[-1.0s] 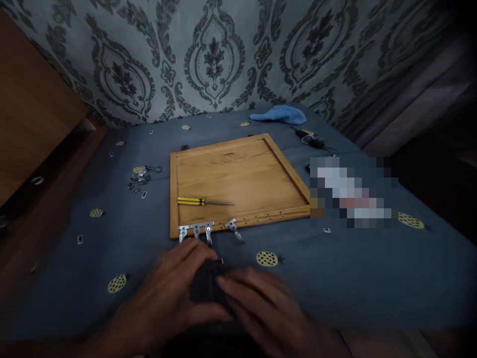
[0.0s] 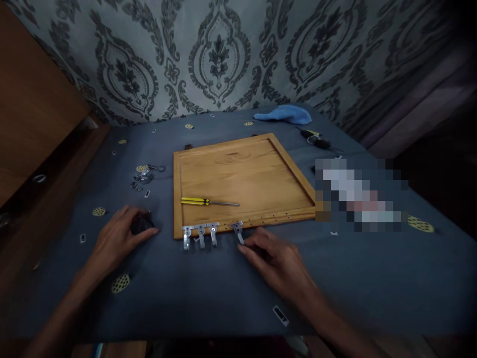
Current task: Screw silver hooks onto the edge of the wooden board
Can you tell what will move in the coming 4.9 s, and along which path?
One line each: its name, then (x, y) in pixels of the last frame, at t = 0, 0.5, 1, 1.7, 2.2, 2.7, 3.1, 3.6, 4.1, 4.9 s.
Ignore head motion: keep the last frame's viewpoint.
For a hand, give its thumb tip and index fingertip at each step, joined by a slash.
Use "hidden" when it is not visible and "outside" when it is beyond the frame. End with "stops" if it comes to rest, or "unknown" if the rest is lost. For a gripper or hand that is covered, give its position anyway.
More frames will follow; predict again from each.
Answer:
silver metal hook: (238, 232) (231, 231) (211, 255) (193, 255) (238, 232) (228, 229) stops
small clear bag of screws: (142, 223) (143, 220) (162, 235) hidden hidden hidden hidden hidden (191, 277) (191, 277)
left hand: (157, 225)/(147, 216) (159, 223)/(149, 215) (180, 244)/(168, 222) (213, 270)/(198, 244) (228, 259)/(221, 218) (227, 252)/(223, 226) (229, 247)/(222, 229) (227, 246)/(221, 229) (228, 248)/(220, 227) (231, 247)/(224, 231)
right hand: (241, 242)/(243, 253) (233, 241)/(236, 254) (216, 266)/(214, 278) (210, 272)/(200, 272) (237, 238)/(242, 255) (228, 236)/(232, 248) (226, 236)/(230, 248) (239, 236)/(228, 233) (247, 245)/(222, 231) (254, 240)/(230, 232)

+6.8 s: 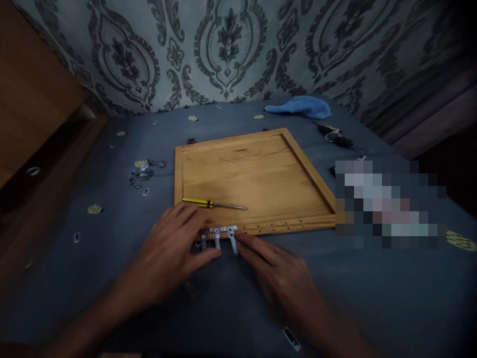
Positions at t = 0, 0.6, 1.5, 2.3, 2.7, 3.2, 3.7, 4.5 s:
left hand: (216, 249)/(211, 232) (143, 246)/(156, 244) (238, 256)/(231, 235) (238, 254)/(232, 235) stops

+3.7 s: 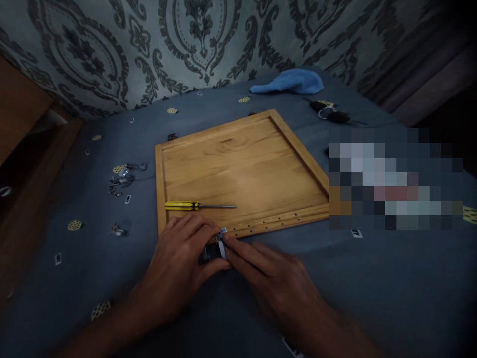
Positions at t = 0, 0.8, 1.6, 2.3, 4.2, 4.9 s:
left hand: (230, 261)/(222, 237) (232, 261)/(221, 238) (220, 263)/(212, 231) (227, 265)/(216, 238) unknown

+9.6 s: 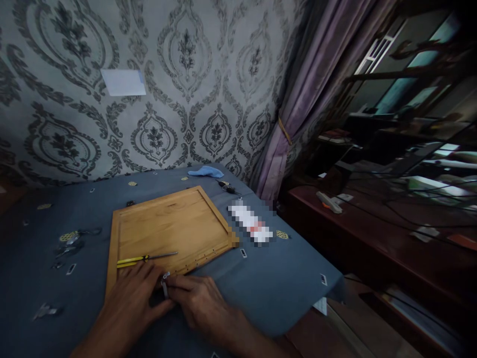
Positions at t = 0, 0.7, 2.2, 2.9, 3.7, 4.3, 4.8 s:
yellow-handled screwdriver: (144, 259) (144, 259) (144, 259) (144, 259) (144, 258) (138, 246) (143, 238)
left hand: (165, 294)/(164, 280) (163, 296)/(165, 282) (172, 294)/(164, 283) (169, 302)/(160, 283) (131, 262)/(136, 257) (133, 244)/(127, 246) (150, 236)/(146, 229)
right hand: (173, 299)/(160, 300) (173, 299)/(158, 294) (183, 294)/(161, 292) (183, 291)/(164, 293) (185, 293)/(161, 294) (182, 300)/(161, 299) (180, 301)/(159, 296)

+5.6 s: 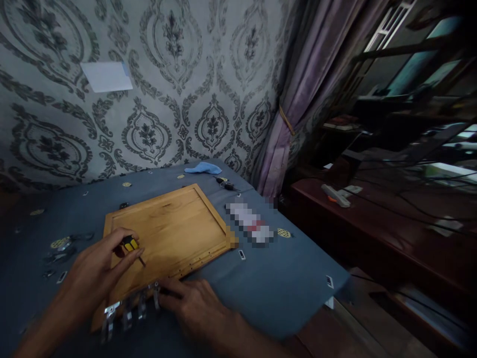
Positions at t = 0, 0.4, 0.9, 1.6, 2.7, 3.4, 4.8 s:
yellow-handled screwdriver: (133, 249) (117, 251) (133, 258) (144, 263) (141, 257) (137, 259) (131, 258)
left hand: (142, 246)/(137, 241) (124, 250)/(120, 246) (135, 258)/(137, 252) (148, 262)/(147, 257) (144, 255)/(148, 239) (136, 256)/(147, 244) (125, 257)/(138, 241)
right hand: (170, 310)/(148, 301) (175, 308)/(152, 302) (180, 299)/(153, 295) stops

